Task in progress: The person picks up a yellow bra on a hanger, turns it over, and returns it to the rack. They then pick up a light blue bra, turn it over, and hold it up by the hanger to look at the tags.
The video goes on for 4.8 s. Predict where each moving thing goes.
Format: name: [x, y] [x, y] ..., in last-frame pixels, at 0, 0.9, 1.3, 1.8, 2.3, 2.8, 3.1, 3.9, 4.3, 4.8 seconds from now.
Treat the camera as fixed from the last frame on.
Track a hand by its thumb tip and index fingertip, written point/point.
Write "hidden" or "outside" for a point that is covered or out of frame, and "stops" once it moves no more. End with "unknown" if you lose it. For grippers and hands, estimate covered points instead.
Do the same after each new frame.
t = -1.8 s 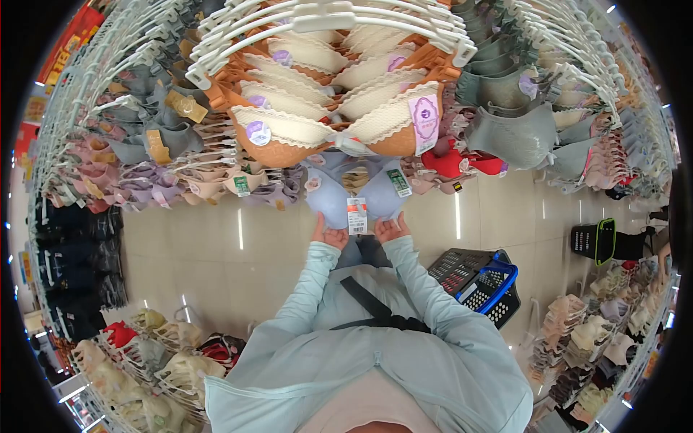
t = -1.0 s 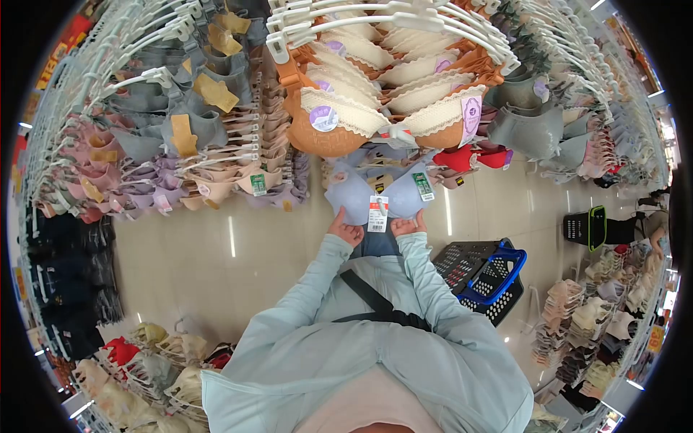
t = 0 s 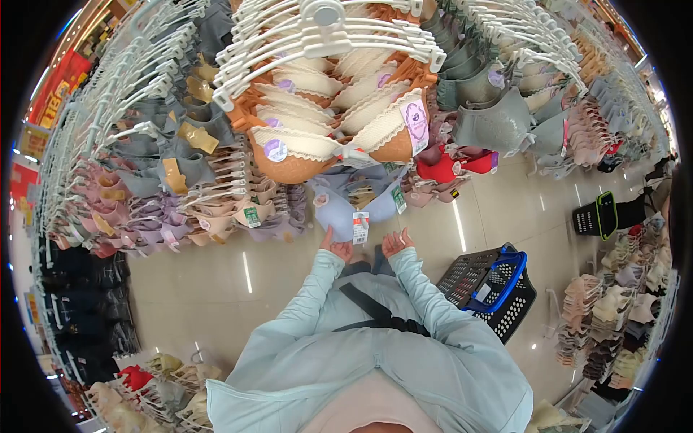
light blue bra on a white hanger: [357, 208] [347, 207] [341, 221] [372, 268] [404, 278] [394, 262] [384, 259] [375, 266] [374, 269] [368, 269]
left hand: [329, 226]/[340, 233] [326, 228]/[335, 233] [308, 246]/[322, 243] [319, 228]/[329, 225] [380, 240]/[380, 252] [365, 236]/[361, 226] [337, 227]/[337, 220] [355, 222]/[357, 212] [346, 234]/[342, 242] [344, 231]/[348, 221]
right hand: [406, 229]/[393, 232] [364, 175]/[372, 164] [371, 199]/[376, 191] [407, 208]/[416, 194] [430, 206]/[424, 190] [427, 217]/[424, 196] [422, 210]/[427, 194] [380, 225]/[389, 218] [383, 225]/[389, 222] [372, 237]/[379, 232]

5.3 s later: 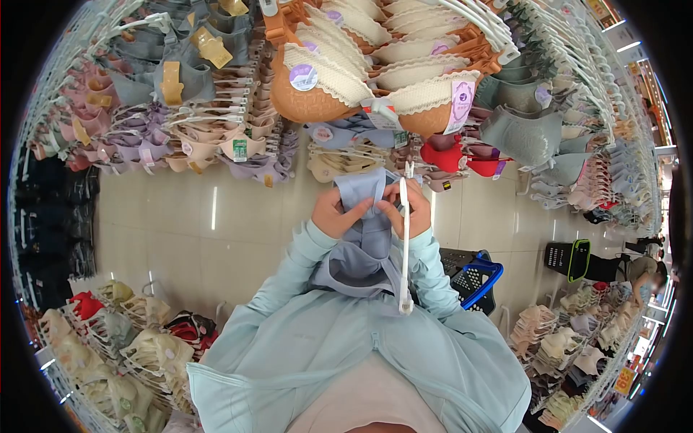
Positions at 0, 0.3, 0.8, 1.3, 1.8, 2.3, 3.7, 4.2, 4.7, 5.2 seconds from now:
light blue bra on a white hanger: [366, 236] [369, 233] [371, 231] [368, 232] [362, 230] [367, 230] [379, 208] [381, 214] [375, 216] [367, 215]
left hand: [367, 203]/[369, 185] [341, 175]/[358, 175] [359, 192]/[364, 177] [349, 186]/[361, 181] [361, 217]/[365, 202] [353, 203]/[361, 198] [377, 218]/[383, 189] [366, 239]/[375, 211] [365, 214]/[367, 191] [348, 196]/[337, 158]
right hand: [381, 202]/[389, 195] [386, 202]/[393, 197] [386, 209]/[398, 191] [385, 203]/[396, 185] [380, 208]/[397, 178] [389, 207]/[392, 196] [409, 187]/[411, 179] [417, 196]/[420, 186] [408, 197]/[414, 184] [393, 216]/[406, 198]

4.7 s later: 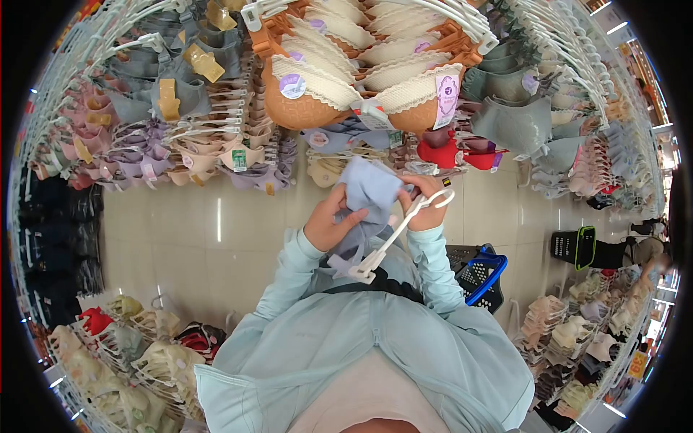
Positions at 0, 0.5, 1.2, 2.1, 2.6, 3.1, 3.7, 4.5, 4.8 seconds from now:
light blue bra on a white hanger: [370, 214] [362, 214] [382, 220] [383, 226] [384, 223] [377, 226] [372, 207] [379, 197] [373, 200]
left hand: [360, 213]/[362, 190] [343, 196]/[330, 161] [360, 225]/[360, 214] [327, 214]/[339, 200] [325, 216]/[332, 189] [323, 203]/[327, 185] [310, 218]/[305, 165] [330, 207]/[332, 183] [330, 212]/[326, 186]
right hand: [401, 194]/[407, 180] [387, 213]/[399, 195] [398, 213]/[411, 202] [441, 187]/[453, 183] [449, 187]/[459, 186] [440, 192]/[448, 190] [447, 180]/[445, 182] [446, 178]/[445, 184] [448, 180]/[449, 179]

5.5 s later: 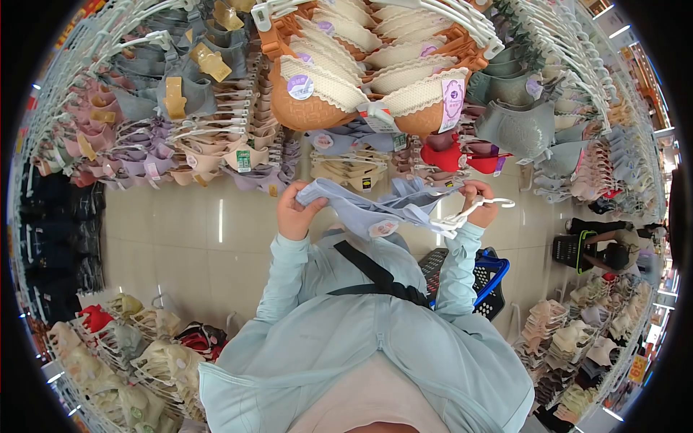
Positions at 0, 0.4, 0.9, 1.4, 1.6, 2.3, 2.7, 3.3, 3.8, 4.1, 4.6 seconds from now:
light blue bra on a white hanger: [384, 209] [391, 220] [389, 215] [393, 213] [392, 217] [414, 208] [447, 248] [463, 302] [436, 312] [394, 291] [393, 299]
left hand: [325, 200]/[315, 192] [335, 219]/[334, 210] [335, 214]/[337, 203] [338, 213]/[330, 200] [341, 224]/[339, 207] [340, 227]/[347, 214] [379, 255]/[373, 244] [405, 313]/[411, 299] [377, 329]/[391, 314] [340, 317]/[348, 301] [350, 308]/[351, 298]
right hand: [465, 183]/[467, 183] [462, 181]/[467, 182] [456, 180]/[462, 179] [459, 173]/[464, 172] [457, 177]/[462, 177] [494, 161]/[506, 158] [511, 203]/[524, 200] [515, 262]/[524, 262] [486, 266]/[498, 264] [443, 244]/[458, 241] [443, 249]/[460, 240]

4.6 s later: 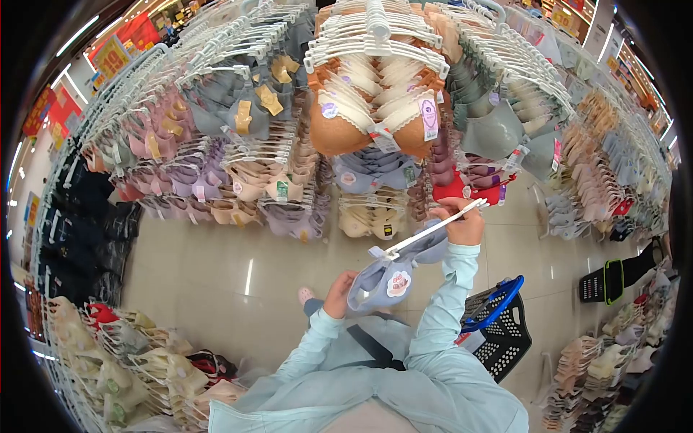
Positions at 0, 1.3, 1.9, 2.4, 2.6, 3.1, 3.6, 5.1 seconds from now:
light blue bra on a white hanger: [398, 268] [428, 289] [426, 289] [423, 296] [428, 304] [426, 303] [433, 302] [438, 303]
left hand: [361, 287]/[362, 278] [392, 285]/[409, 290] [414, 291]/[421, 280] [405, 276]/[424, 278] [410, 288]/[423, 284] [401, 284]/[414, 282] [394, 284]/[405, 280] [411, 285]/[413, 274]
right hand: [434, 212]/[446, 202] [467, 226]/[475, 216] [443, 248]/[450, 225] [445, 257]/[448, 228] [452, 256]/[455, 229] [472, 254]/[465, 228] [495, 251]/[476, 225] [473, 250]/[473, 227]

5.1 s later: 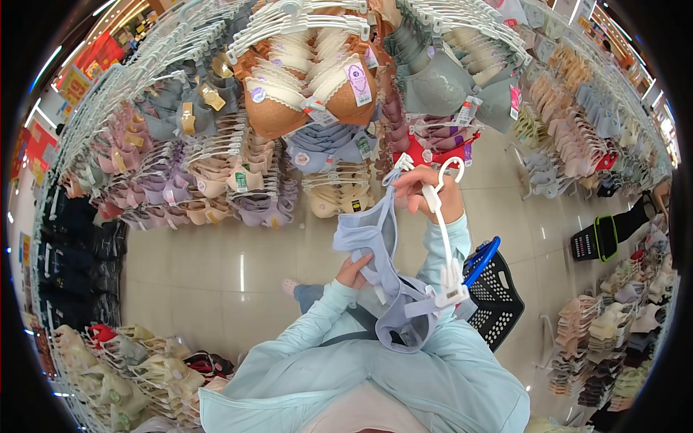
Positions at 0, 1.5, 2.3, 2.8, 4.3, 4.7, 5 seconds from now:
light blue bra on a white hanger: [388, 273] [375, 263] [378, 252] [364, 248] [353, 237] stops
left hand: [366, 258]/[369, 246] [350, 275]/[360, 261] [327, 265]/[332, 258] [302, 265]/[308, 253] [337, 265]/[324, 246] [336, 255]/[318, 241] [332, 255]/[320, 241]
right hand: [402, 209]/[401, 183] [378, 197]/[386, 178] [399, 189]/[410, 173] [407, 185]/[414, 175] [401, 185]/[402, 180] [407, 183]/[409, 175] [408, 181]/[410, 173]

